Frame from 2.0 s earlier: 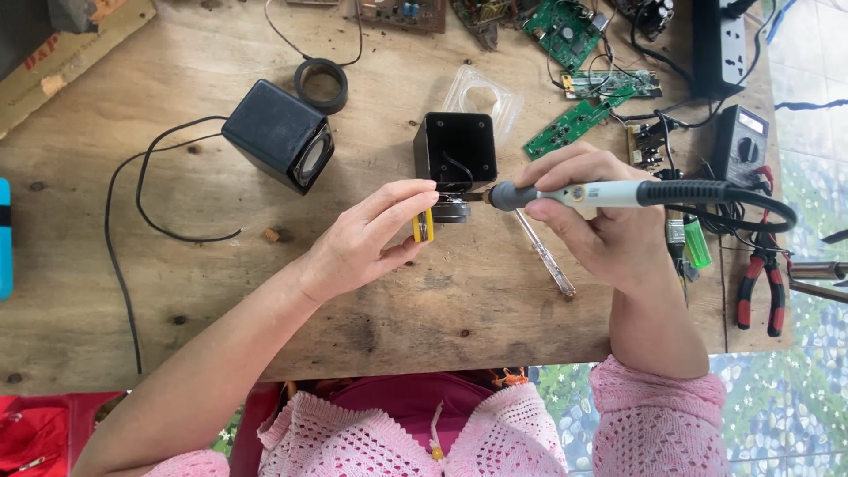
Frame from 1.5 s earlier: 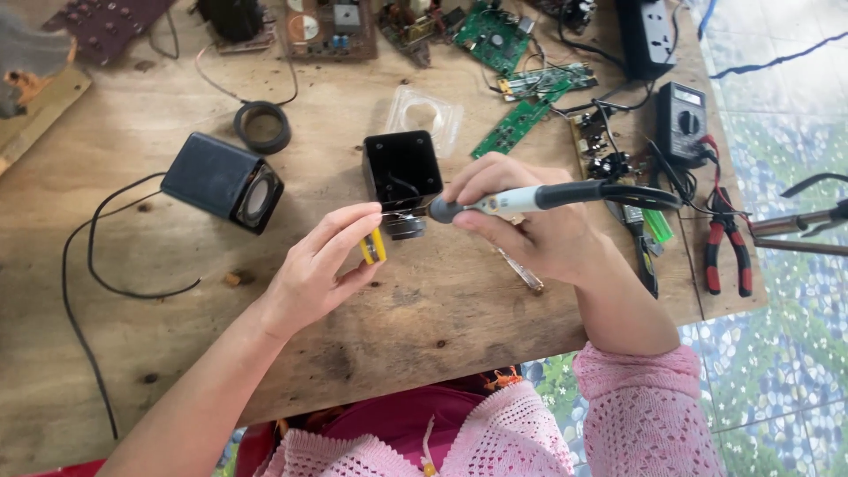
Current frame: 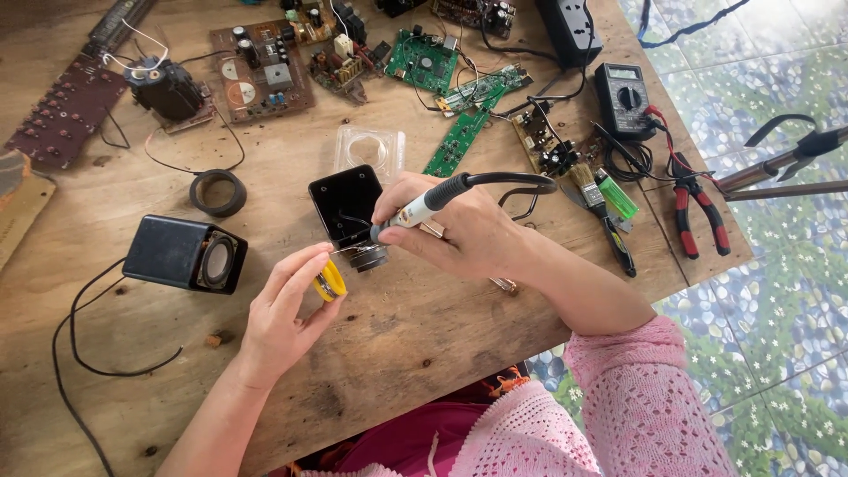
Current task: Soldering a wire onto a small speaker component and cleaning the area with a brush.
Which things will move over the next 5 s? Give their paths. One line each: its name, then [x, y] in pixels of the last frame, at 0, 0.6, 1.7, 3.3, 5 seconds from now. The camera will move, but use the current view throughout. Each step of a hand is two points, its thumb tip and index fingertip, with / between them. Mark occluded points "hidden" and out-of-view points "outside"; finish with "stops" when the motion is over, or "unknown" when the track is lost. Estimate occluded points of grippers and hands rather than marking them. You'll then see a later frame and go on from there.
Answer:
grey and white soldering iron: [409, 216] [441, 219] [436, 291] stops
right hand: [377, 234]/[374, 225] [424, 224]/[414, 214] [459, 298]/[432, 287] outside unknown

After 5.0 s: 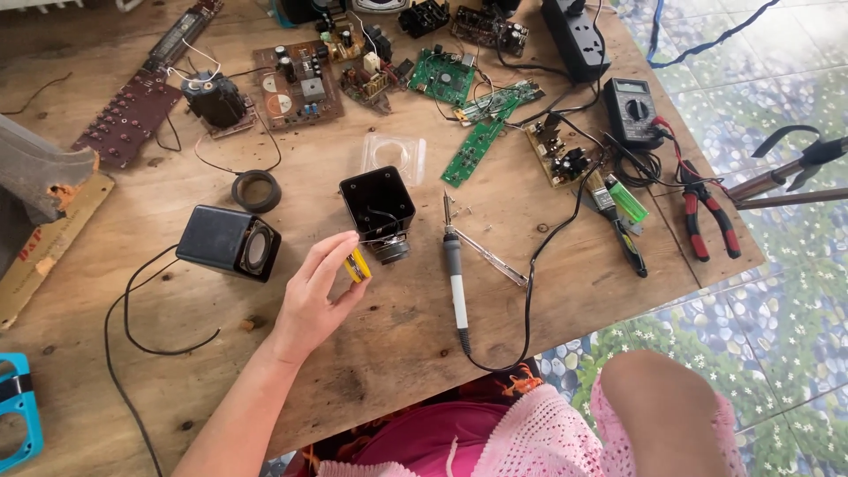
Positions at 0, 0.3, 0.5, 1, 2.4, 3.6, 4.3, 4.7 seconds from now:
grey and white soldering iron: [457, 277] [457, 277] [457, 277] [463, 270] [501, 215] [510, 171] [502, 182] [496, 187]

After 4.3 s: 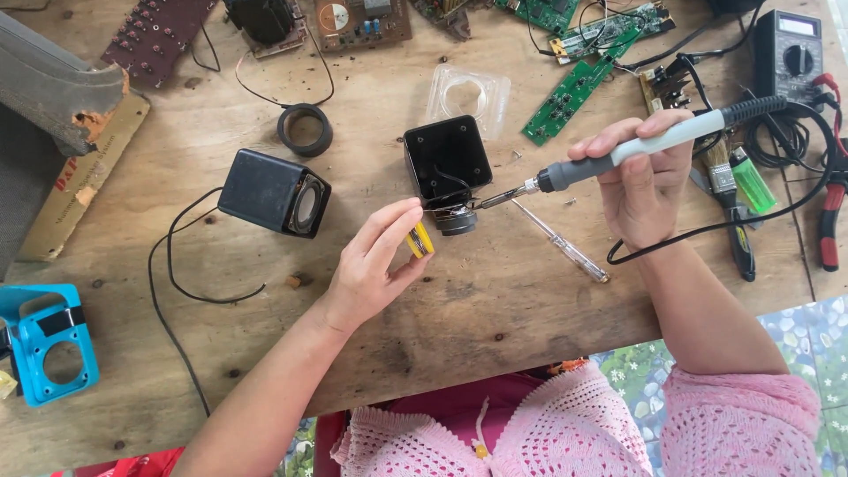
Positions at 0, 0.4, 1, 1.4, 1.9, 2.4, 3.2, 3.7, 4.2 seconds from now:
grey and white soldering iron: [612, 159] [602, 166] [600, 168] [592, 174] [597, 174] [603, 172] [593, 188] [591, 183] [594, 175]
right hand: [637, 159]/[644, 140] [624, 168]/[632, 148] [627, 168]/[635, 146] [616, 175]/[629, 154] [620, 173]/[632, 154] [624, 170]/[632, 152] [601, 198]/[625, 177] [605, 186]/[623, 167] [609, 175]/[625, 155]

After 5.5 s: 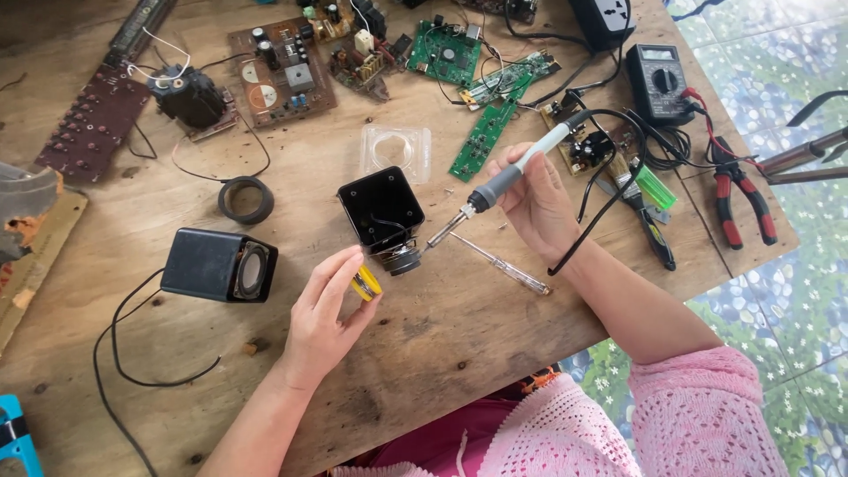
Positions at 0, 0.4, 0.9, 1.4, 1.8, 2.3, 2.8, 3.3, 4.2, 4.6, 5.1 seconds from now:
grey and white soldering iron: [517, 168] [525, 161] [518, 165] [522, 174] [521, 176] [522, 177] [523, 173] [522, 173] [521, 173] [523, 175] [531, 191]
right hand: [539, 153]/[512, 158] [552, 138]/[520, 149] [544, 149]/[509, 152] [510, 187]/[499, 178] [504, 194]/[498, 178] [505, 192]/[496, 183] [507, 187]/[499, 178] [506, 187]/[498, 178] [504, 187]/[496, 178] [505, 185]/[496, 177] [505, 205]/[506, 199]

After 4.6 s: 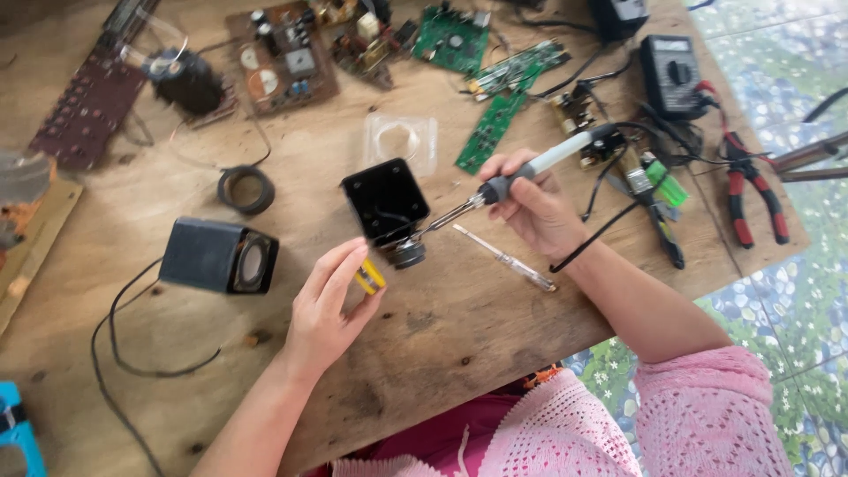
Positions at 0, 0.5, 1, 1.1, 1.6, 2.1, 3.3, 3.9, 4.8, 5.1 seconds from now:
grey and white soldering iron: [533, 168] [541, 186] [528, 204] [526, 208] [524, 222] [524, 229] stops
yellow solder wire spool: [368, 276] [362, 279] [363, 280] [362, 281] [367, 286] [377, 295] [369, 285] [365, 283] stops
left hand: [382, 283]/[367, 248] [376, 284]/[362, 249] [376, 282]/[363, 250] [376, 282]/[362, 250] [377, 287]/[366, 256] [379, 294]/[379, 266] [375, 285]/[370, 255] [376, 285]/[363, 253] [380, 289]/[358, 252] [380, 290]/[353, 257]
right hand: [514, 179]/[504, 170] [514, 200]/[514, 193] [496, 222]/[499, 213] [492, 226]/[496, 216] [484, 239]/[490, 227] [483, 243]/[489, 231] stops

